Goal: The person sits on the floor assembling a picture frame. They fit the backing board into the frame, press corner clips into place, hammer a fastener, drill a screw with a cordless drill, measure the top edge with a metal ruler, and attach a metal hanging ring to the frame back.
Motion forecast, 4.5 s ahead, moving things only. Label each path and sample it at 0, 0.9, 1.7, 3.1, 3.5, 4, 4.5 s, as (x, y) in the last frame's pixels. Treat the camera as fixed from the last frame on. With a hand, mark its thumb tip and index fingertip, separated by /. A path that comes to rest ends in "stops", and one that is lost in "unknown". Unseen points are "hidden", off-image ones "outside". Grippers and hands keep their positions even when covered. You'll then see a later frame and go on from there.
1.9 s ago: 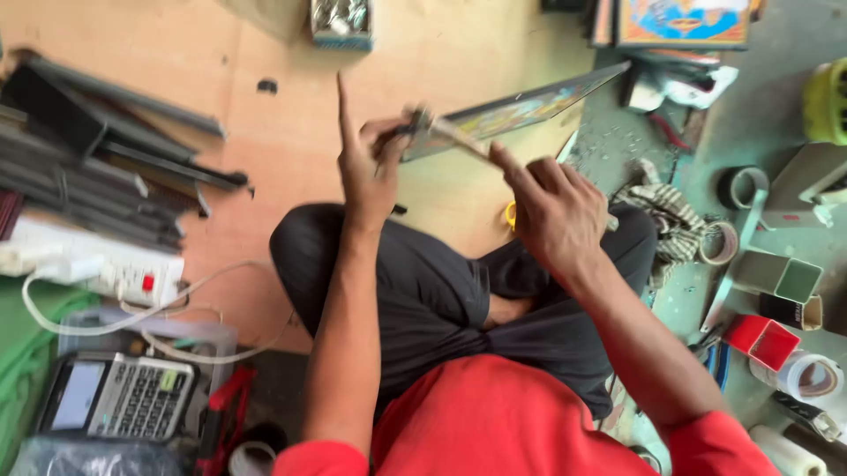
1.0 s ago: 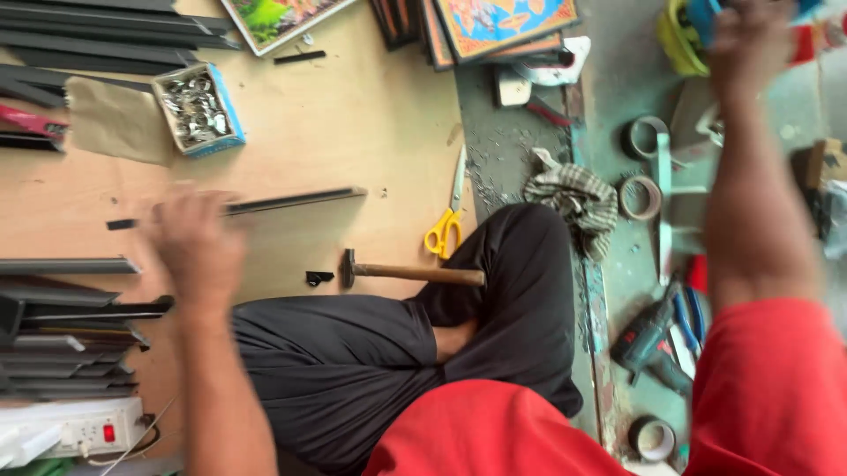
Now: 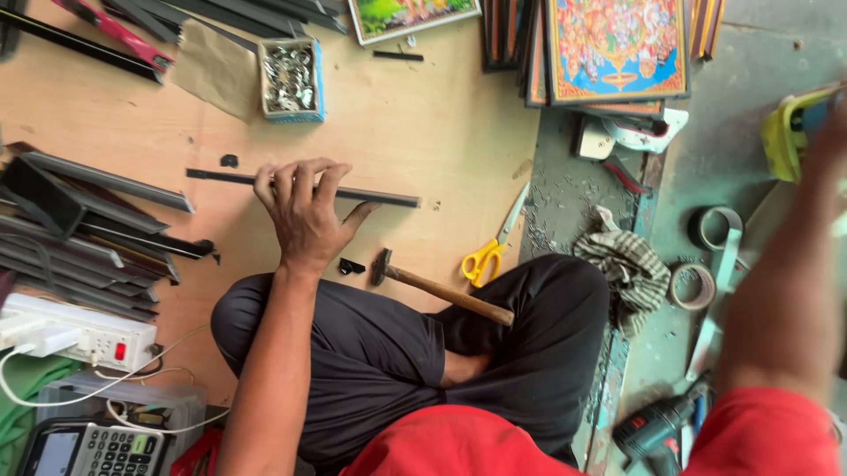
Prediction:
black picture frame with colorful print: (304, 189) (290, 181) (278, 188) stops
black plastic corner clip: hidden (427, 178) (397, 188) (408, 185) (408, 188) stops
left hand: (382, 201)/(345, 167) (418, 195)/(380, 179) (418, 209)/(380, 177) (419, 202)/(390, 176) (424, 193)/(392, 178) (411, 192)/(397, 180) (408, 189)/(398, 187)
right hand: (809, 86)/(801, 85) (428, 187)/(428, 171) (517, 223)/(525, 200) (521, 200)/(524, 198) (438, 177)/(439, 178) (414, 185)/(414, 180) (422, 214)/(417, 188)

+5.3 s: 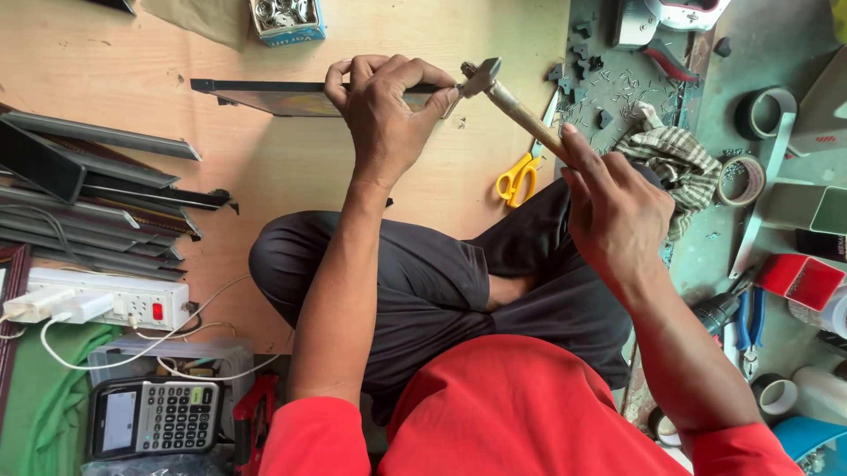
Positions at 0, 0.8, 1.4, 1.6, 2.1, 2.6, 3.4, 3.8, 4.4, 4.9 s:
black picture frame with colorful print: (322, 99) (327, 103) (323, 101) (409, 67) (498, 64) (491, 69) (477, 69) (473, 67) (459, 73) (454, 71)
wooden-handled hammer: (545, 135) (536, 137) (497, 220) (519, 224) stops
left hand: (458, 91)/(446, 90) (447, 94)/(443, 80) (438, 93)/(432, 82) (351, 90)/(334, 79) (413, 76)/(400, 62) (407, 83)/(409, 70) (400, 80)/(407, 65) (398, 77)/(399, 58) (386, 79)/(386, 64) (385, 78)/(386, 63)
right hand: (575, 173)/(577, 127) (577, 167)/(567, 126) (546, 190)/(543, 181) (582, 133)/(596, 113) (588, 123)/(598, 121) (594, 131)/(605, 120) (614, 114)/(611, 111) (603, 96)/(608, 91) (411, 46)/(417, 40) (396, 64)/(399, 52)

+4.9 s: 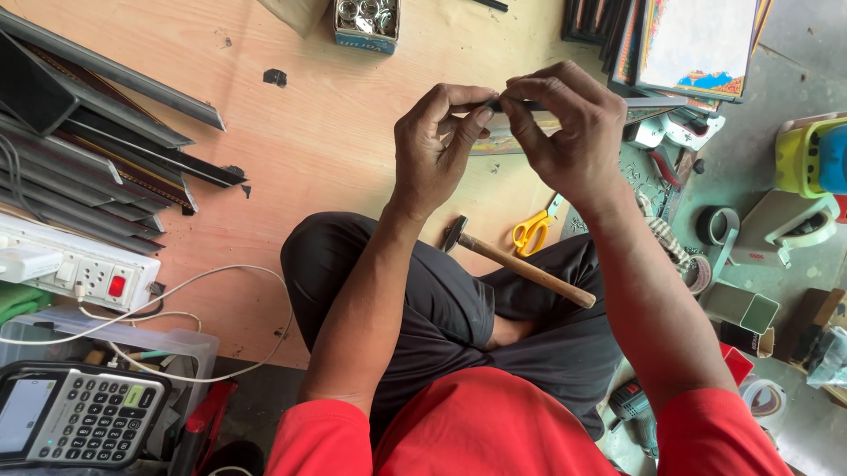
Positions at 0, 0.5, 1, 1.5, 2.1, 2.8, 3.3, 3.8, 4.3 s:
black picture frame with colorful print: (556, 122) (564, 122) (572, 123) (574, 127) (580, 127) (442, 108) (445, 98) (442, 102) (438, 103)
wooden-handled hammer: (519, 267) (519, 267) (538, 256) (621, 155) (642, 147) (522, 242) (512, 246) stops
black plastic corner clip: hidden hidden hidden hidden hidden hidden (602, 161) (568, 151) (569, 148)
left hand: (487, 110)/(489, 95) (498, 112)/(497, 106) (492, 113)/(496, 111) (488, 115)/(491, 115) (494, 120)/(481, 82) (386, 50)/(384, 29) (568, 170)/(524, 116) (564, 157)/(520, 124) (562, 161)/(526, 122)
right hand: (501, 100)/(508, 90) (506, 121)/(499, 105) (530, 264)/(524, 237) (638, 187)/(651, 145) (687, 192)/(684, 171) (544, 233)/(550, 221) (593, 163)/(602, 151) (584, 141)/(578, 138) (566, 158)/(564, 138)

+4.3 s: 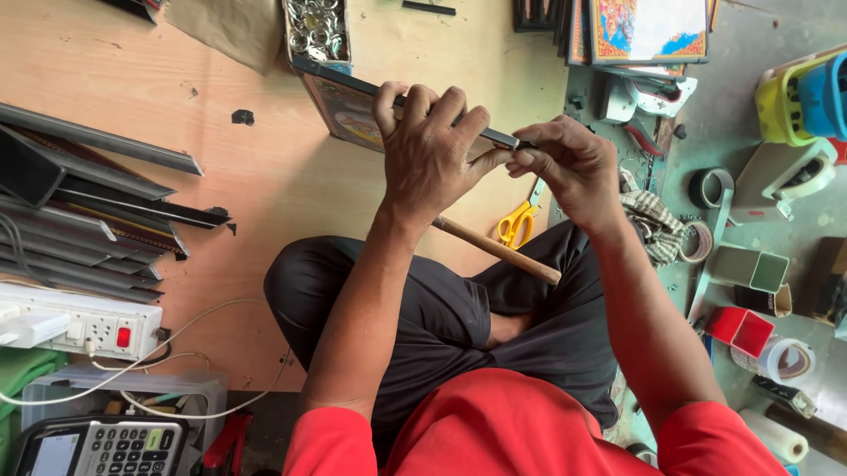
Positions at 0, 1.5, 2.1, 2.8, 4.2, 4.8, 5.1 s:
black plastic corner clip: (525, 144) (505, 139) (508, 142) (507, 144) (500, 144) hidden hidden
left hand: (520, 158)/(479, 125) (527, 148)/(488, 126) (525, 152)/(503, 126) (518, 156)/(503, 130) (518, 157)/(494, 134) (512, 149)/(498, 130) (508, 144)/(498, 135)
right hand: (524, 154)/(520, 135) (562, 125)/(570, 101) (565, 187)/(573, 180) (587, 164)/(589, 170) (518, 147)/(517, 136) (509, 150)/(511, 138) (512, 153)/(513, 130)

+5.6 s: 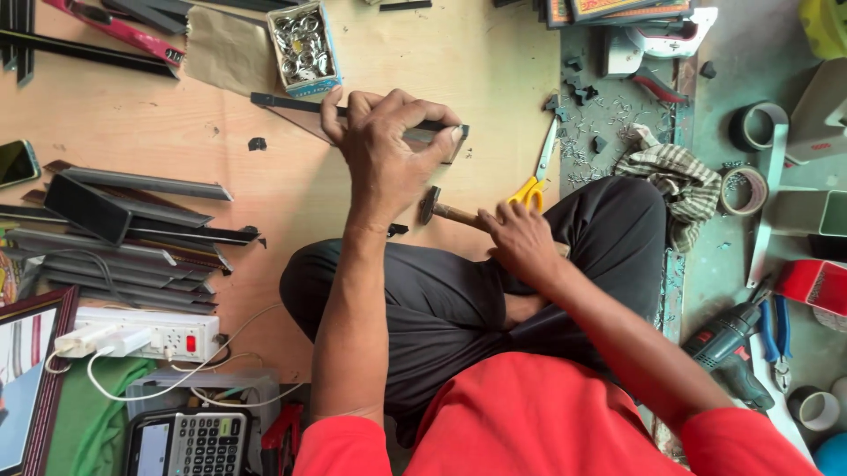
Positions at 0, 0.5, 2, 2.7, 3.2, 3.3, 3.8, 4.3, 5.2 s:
black picture frame with colorful print: (360, 124) (360, 126) (388, 120) (475, 116) (468, 122) (470, 121) (470, 115) (475, 113) (477, 118)
wooden-handled hammer: (492, 226) (588, 173) (496, 234) (496, 234) (496, 234) (496, 234) (496, 234) (496, 234) (505, 224)
left hand: (458, 130)/(452, 129) (458, 130)/(452, 128) (387, 100)/(374, 90) (388, 150)/(379, 133) (385, 147)/(380, 136) (383, 147)/(380, 135) (382, 146)/(379, 136) (389, 144)/(384, 138) (389, 146)/(388, 147)
right hand: (493, 238)/(484, 199) (601, 204)/(609, 164) (551, 186)/(546, 176) (580, 131)/(582, 130) (608, 121)/(612, 119) (614, 118)/(617, 116) (393, 141)/(393, 135) (385, 143)/(388, 135) (513, 239)/(504, 220)

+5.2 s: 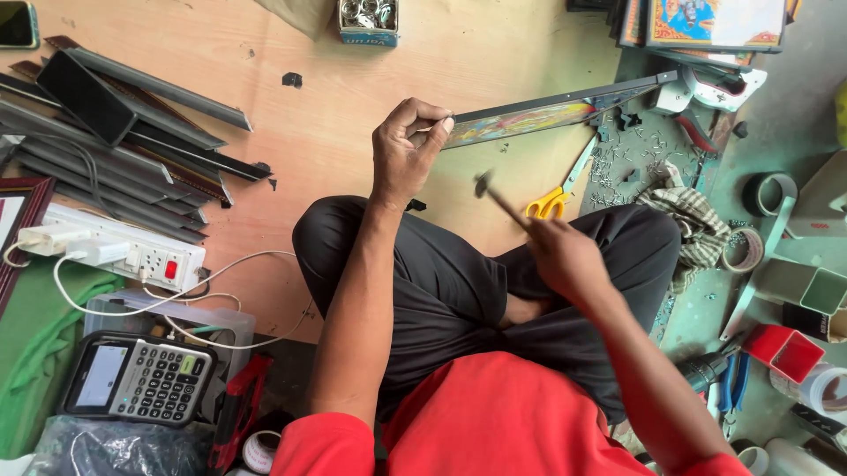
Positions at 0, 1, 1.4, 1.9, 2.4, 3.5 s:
black picture frame with colorful print: (545, 114) (547, 111) (544, 110) (532, 106) (584, 215) (561, 255)
wooden-handled hammer: (529, 227) (545, 137) (527, 143) (538, 214) hidden hidden
left hand: (447, 120)/(445, 121) (444, 120)/(437, 103) (443, 118)/(428, 98) (438, 108)/(437, 99) (463, 215)/(478, 218) (435, 295)/(425, 298)
right hand: (534, 243)/(530, 222) (553, 172)/(552, 131) (544, 170)/(544, 134) (547, 220)/(533, 196) (693, 192)/(658, 175) (693, 277)/(740, 263)

